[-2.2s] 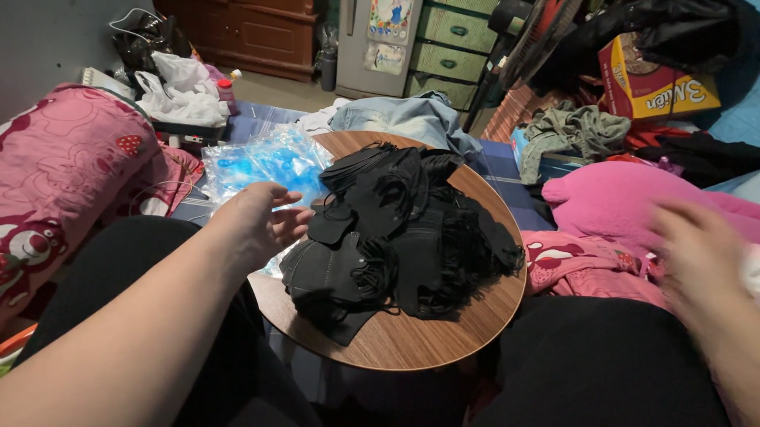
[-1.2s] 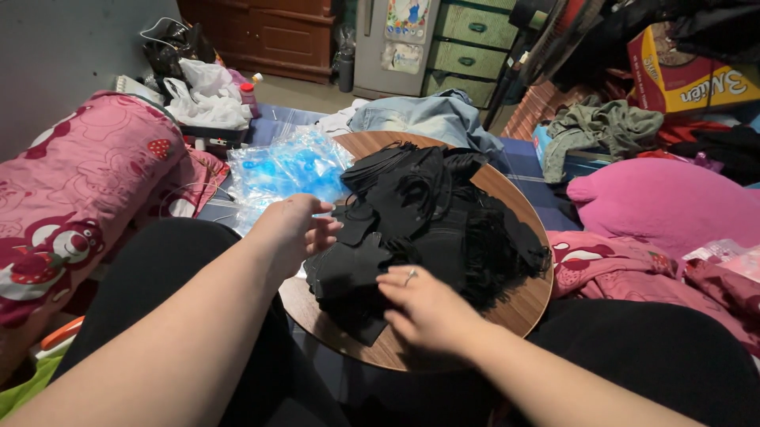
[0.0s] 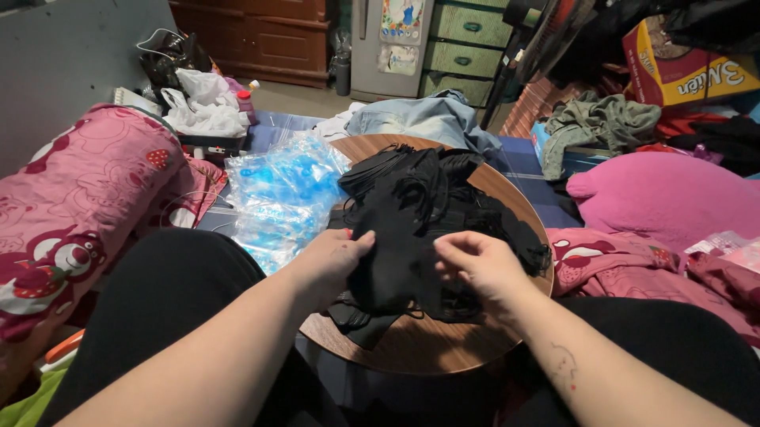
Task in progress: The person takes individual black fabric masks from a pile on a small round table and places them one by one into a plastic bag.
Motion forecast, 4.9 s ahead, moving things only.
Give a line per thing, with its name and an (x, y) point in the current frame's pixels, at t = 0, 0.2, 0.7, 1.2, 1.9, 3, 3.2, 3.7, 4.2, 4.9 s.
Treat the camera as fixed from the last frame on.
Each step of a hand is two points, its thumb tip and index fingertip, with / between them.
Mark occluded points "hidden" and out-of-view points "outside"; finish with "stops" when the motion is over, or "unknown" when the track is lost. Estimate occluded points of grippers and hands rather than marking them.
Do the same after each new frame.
black fabric mask: hidden (442, 270) (442, 270) (442, 270) (445, 258) (386, 246) (386, 246) (387, 252) (400, 274) (385, 269)
left hand: (386, 230)/(378, 246) (382, 228)/(368, 244) (374, 230)/(357, 245) (371, 229)/(357, 248) (381, 235)/(367, 252) (371, 191)/(402, 227) (377, 188)/(399, 231) (392, 222)/(390, 236) (409, 241)/(407, 258) (367, 240)/(359, 253)
right hand: (435, 245)/(437, 241) (456, 252)/(462, 248) (451, 266)/(458, 256) (449, 261)/(457, 249) (450, 244)/(463, 236) (407, 275)/(396, 273) (408, 276)/(397, 274) (411, 285)/(399, 275) (415, 267)/(422, 246) (450, 262)/(459, 252)

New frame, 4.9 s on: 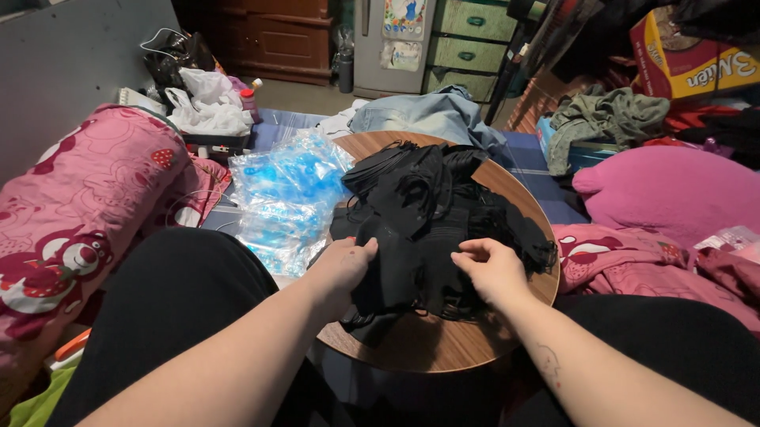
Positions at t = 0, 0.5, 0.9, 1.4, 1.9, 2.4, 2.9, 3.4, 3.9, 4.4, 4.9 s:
black fabric mask: (446, 268) (437, 265) (397, 235) (389, 244) (387, 246) (388, 254) (395, 255) (382, 255) (386, 257) (388, 257) hidden
black fabric mask: hidden hidden hidden hidden hidden hidden hidden (444, 264) (444, 265) (450, 249) (391, 244)
left hand: (370, 238)/(363, 251) (378, 237)/(370, 251) (398, 236)/(394, 250) (370, 196)/(400, 234) (361, 189)/(387, 233) (396, 221)/(393, 237) (395, 220)/(388, 235) (368, 221)/(357, 236) (366, 230)/(352, 243) (392, 219)/(380, 237) (393, 208)/(406, 231)
right hand: (454, 259)/(463, 249) (440, 264)/(452, 255) (424, 249)/(420, 247) (409, 263)/(405, 271) (404, 266)/(401, 276) (405, 292)/(404, 272) (437, 253)/(447, 251) (454, 262)/(464, 249) (444, 265)/(456, 252) (466, 226)/(468, 210) (414, 268)/(391, 259)

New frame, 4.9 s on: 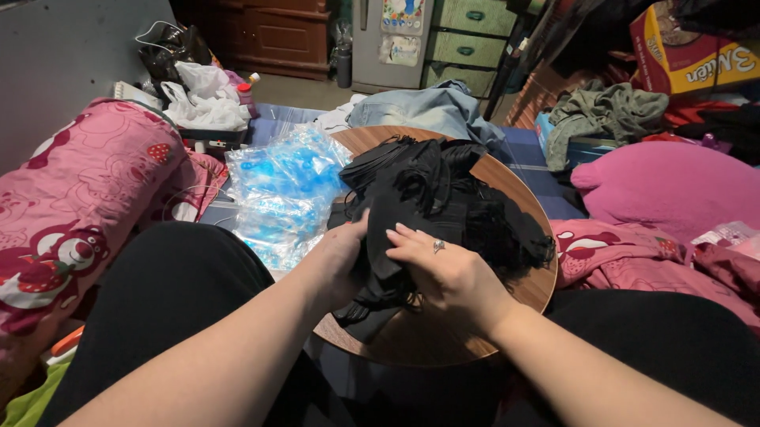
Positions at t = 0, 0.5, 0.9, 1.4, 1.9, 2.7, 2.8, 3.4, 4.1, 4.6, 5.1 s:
black fabric mask: (387, 240) (385, 243) (385, 244) (396, 259) (397, 251) (388, 253) (388, 254) (387, 255) hidden hidden hidden
black fabric mask: hidden hidden hidden hidden hidden (444, 257) (442, 257) (445, 244) (383, 243) (385, 247) (397, 257)
left hand: (389, 204)/(402, 227) (370, 200)/(392, 230) (378, 211)/(387, 230) (418, 223)/(411, 241) (386, 214)/(383, 230) (383, 218)/(373, 234) (385, 218)/(374, 233) (390, 217)/(377, 235) (358, 181)/(383, 226) (380, 199)/(383, 226) (415, 223)/(407, 243)
right hand: (411, 264)/(387, 254) (408, 267)/(384, 266) (406, 268)/(382, 269) (415, 244)/(420, 214) (445, 229)/(448, 238) (451, 256)/(460, 239) (446, 256)/(455, 241) (464, 216)/(469, 206) (406, 272)/(380, 256) (403, 277)/(382, 260) (413, 250)/(425, 216)

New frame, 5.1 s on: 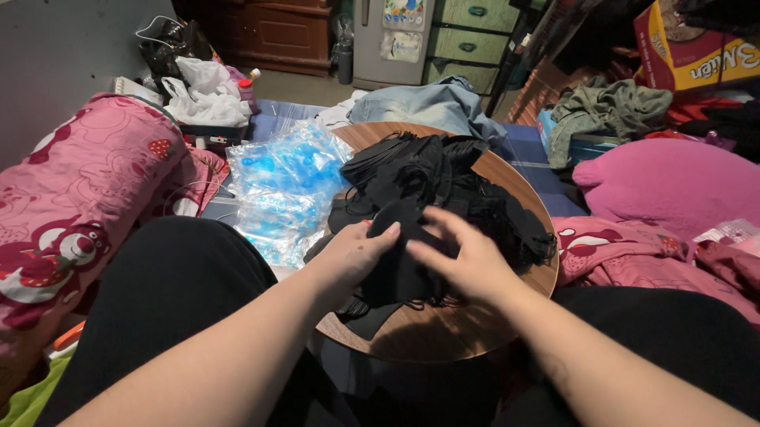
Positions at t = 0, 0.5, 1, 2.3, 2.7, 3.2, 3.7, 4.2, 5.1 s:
black fabric mask: (398, 254) (399, 245) (389, 247) (383, 258) hidden hidden hidden hidden hidden
black fabric mask: hidden hidden (445, 250) (420, 258) (403, 236) (383, 239) (385, 240) (386, 244) (393, 249)
left hand: (416, 219)/(408, 239) (388, 209)/(383, 223) (384, 217)/(376, 230) (395, 221)/(384, 238) (405, 217)/(393, 235) (353, 181)/(380, 224) (341, 178)/(373, 225) (399, 217)/(385, 233) (394, 221)/(377, 228)
right hand: (414, 247)/(426, 213) (444, 224)/(443, 230) (458, 247)/(467, 235) (432, 257)/(440, 249) (442, 240)/(419, 212) (406, 271)/(382, 254) (404, 277)/(379, 259) (408, 270)/(393, 247) (451, 236)/(460, 235)

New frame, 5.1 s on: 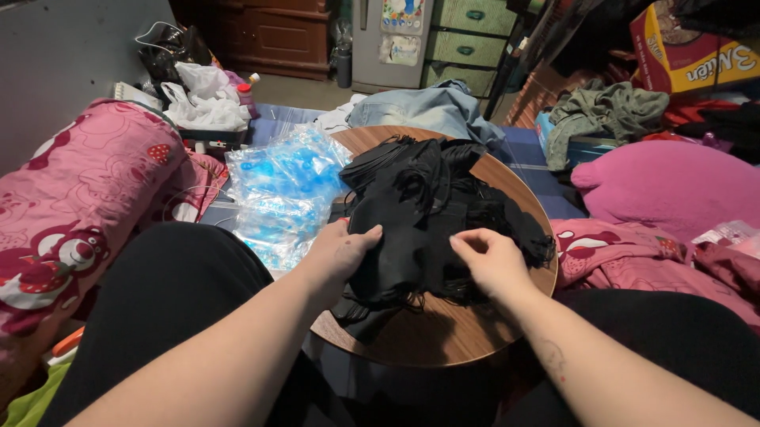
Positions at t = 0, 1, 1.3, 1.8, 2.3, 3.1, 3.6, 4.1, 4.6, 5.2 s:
black fabric mask: (445, 249) (440, 250) (424, 258) (394, 235) (381, 242) (386, 247) (397, 250) (399, 250) (393, 254) (392, 255)
left hand: (392, 224)/(375, 231) (395, 227)/(376, 236) (399, 231)/(379, 239) (406, 232)/(386, 237) (378, 190)/(377, 229) (383, 195)/(376, 225) (408, 223)/(386, 232) (398, 218)/(384, 226) (394, 223)/(374, 232) (394, 224)/(373, 233)
right hand: (450, 239)/(458, 237) (443, 251)/(456, 237) (438, 251)/(449, 238) (417, 256)/(398, 241) (406, 271)/(385, 261) (405, 279)/(387, 271) (423, 240)/(417, 228) (435, 232)/(438, 239) (458, 245)/(468, 234) (453, 250)/(463, 237)

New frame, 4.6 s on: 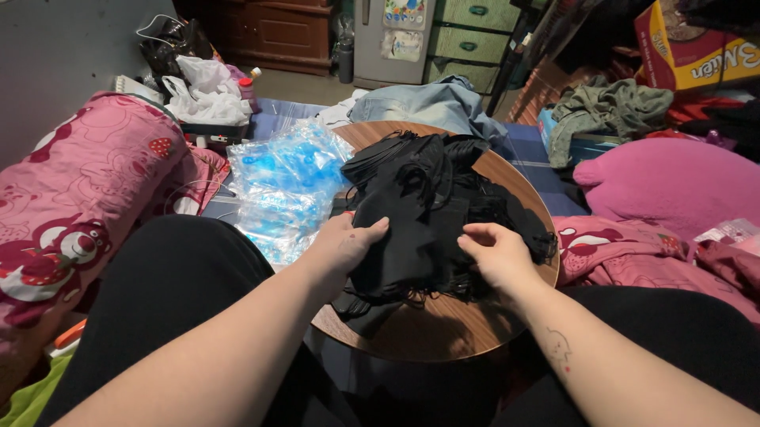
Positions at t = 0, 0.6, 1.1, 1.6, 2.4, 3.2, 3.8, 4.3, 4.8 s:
black fabric mask: (449, 242) (449, 242) (423, 252) (410, 234) (383, 236) (386, 238) (400, 249) (399, 238) (396, 244)
left hand: (395, 218)/(376, 227) (395, 219)/(374, 229) (409, 222)/(384, 232) (410, 218)/(385, 230) (338, 170)/(366, 221) (359, 175)/(382, 217) (429, 219)/(404, 233) (395, 201)/(386, 213) (386, 208)/(373, 220)
right hand: (460, 241)/(469, 230) (454, 246)/(464, 233) (439, 249)/(454, 234) (442, 238)/(421, 216) (406, 266)/(383, 260) (404, 267)/(383, 261) (434, 269)/(428, 209) (455, 250)/(436, 232) (468, 237)/(469, 230)

